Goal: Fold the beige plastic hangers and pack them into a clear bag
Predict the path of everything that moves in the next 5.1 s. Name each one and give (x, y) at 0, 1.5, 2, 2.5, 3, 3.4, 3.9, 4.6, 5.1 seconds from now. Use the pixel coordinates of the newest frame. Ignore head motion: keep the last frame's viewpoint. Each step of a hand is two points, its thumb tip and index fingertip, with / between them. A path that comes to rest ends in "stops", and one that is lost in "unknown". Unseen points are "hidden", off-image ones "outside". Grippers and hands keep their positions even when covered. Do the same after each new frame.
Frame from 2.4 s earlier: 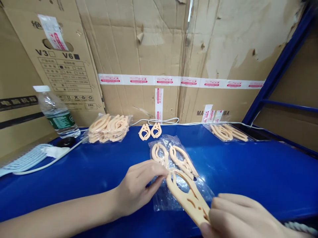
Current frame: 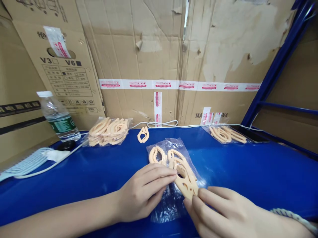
beige folding hanger: (143, 135) (142, 135) (152, 151) (174, 186) hidden hidden hidden hidden hidden
clear bag packed with beige hangers: (172, 173) (175, 169) (174, 176) (170, 170) (174, 175) (172, 174) (169, 164) (166, 161) (163, 158)
left hand: (163, 186)/(179, 180) (163, 188)/(179, 183) (161, 186)/(177, 180) (158, 186)/(174, 179) (159, 190)/(174, 184) (143, 195)/(169, 188) (147, 210)/(166, 187) (154, 163)/(154, 160) (153, 160)/(152, 162)
right hand: (195, 213)/(190, 214) (143, 130)/(150, 133) unknown

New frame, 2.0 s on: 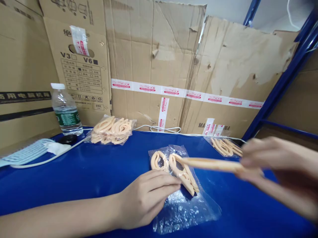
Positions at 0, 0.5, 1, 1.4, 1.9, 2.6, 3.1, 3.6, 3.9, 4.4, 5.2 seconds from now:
beige folding hanger: (157, 155) (182, 195) hidden hidden hidden hidden hidden hidden hidden hidden hidden
clear bag packed with beige hangers: (180, 184) (176, 177) (180, 183) (177, 182) (175, 171) (171, 168) (169, 164) (166, 162) (165, 159) (166, 156) (164, 149)
left hand: (165, 193)/(183, 189) (163, 194)/(181, 187) (163, 198)/(180, 193) (147, 201)/(174, 196) (148, 218)/(171, 195) (159, 169)/(158, 165) (158, 165)/(156, 167) (155, 162)/(154, 151) (158, 165)/(151, 158) (159, 165)/(155, 158) (154, 152)/(156, 145)

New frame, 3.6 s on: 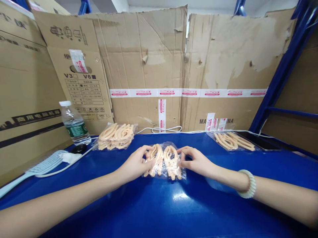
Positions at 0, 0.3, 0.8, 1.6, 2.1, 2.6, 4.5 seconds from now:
clear bag packed with beige hangers: (165, 161) (164, 159) (165, 156) (163, 149) (122, 124) (116, 122) (118, 125)
left hand: (155, 162)/(154, 152) (158, 165)/(153, 159) (160, 164)/(156, 159) (155, 152)/(156, 146) (121, 119)/(122, 119) unknown
right hand: (181, 164)/(184, 166) (180, 163)/(182, 162) (176, 151)/(180, 153) (174, 146)/(173, 144) (132, 119)/(131, 121) (110, 118)/(111, 120) (250, 123)/(246, 124)

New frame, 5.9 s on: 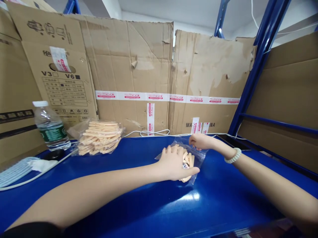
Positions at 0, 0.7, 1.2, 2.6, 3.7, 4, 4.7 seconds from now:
clear plastic hanger bag: (184, 163) (170, 175) (161, 174) (152, 174) (151, 181) stops
beige folding hanger: hidden hidden hidden (147, 165) (155, 149) stops
left hand: (199, 171)/(186, 150) (156, 169)/(169, 156) (149, 175)/(160, 162) (135, 164)/(141, 156) (130, 161)/(138, 159) (129, 161)/(136, 159) (128, 161)/(133, 155)
right hand: (185, 145)/(187, 146) (184, 184)/(179, 190) (194, 181)/(165, 180) (156, 169)/(145, 161) (170, 146)/(166, 147) (179, 175)/(168, 183) (133, 181)/(145, 182)

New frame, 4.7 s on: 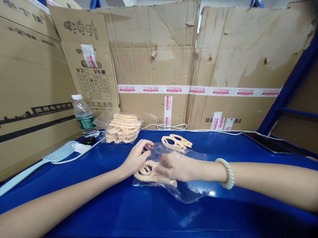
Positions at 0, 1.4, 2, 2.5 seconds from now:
clear plastic hanger bag: (170, 172) (166, 161) (155, 149) (158, 154)
beige folding hanger: hidden (163, 166) (166, 151) (188, 122)
beige folding hanger: hidden (169, 144) (180, 134) (203, 109)
left hand: (149, 152)/(153, 147) (146, 138)/(147, 132) (140, 137)/(140, 131) (141, 141)/(141, 135)
right hand: (155, 170)/(165, 172) (169, 153)/(163, 153) (183, 143)/(175, 139) (200, 120)/(194, 114)

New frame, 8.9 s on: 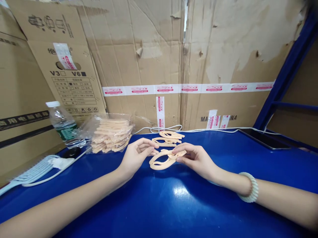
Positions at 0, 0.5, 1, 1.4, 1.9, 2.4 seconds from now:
beige folding hanger: (166, 159) (167, 160) (167, 155) (164, 156) (169, 157) (162, 167)
left hand: (158, 148)/(155, 147) (170, 158)/(171, 152) (162, 147)/(161, 145) (157, 149)/(153, 150) (157, 150)/(161, 152) (162, 151)/(163, 149)
right hand: (175, 160)/(173, 155) (176, 158)/(173, 145) (179, 155)/(180, 154) (182, 148)/(186, 150) (184, 148)/(187, 149) (178, 153)/(181, 153)

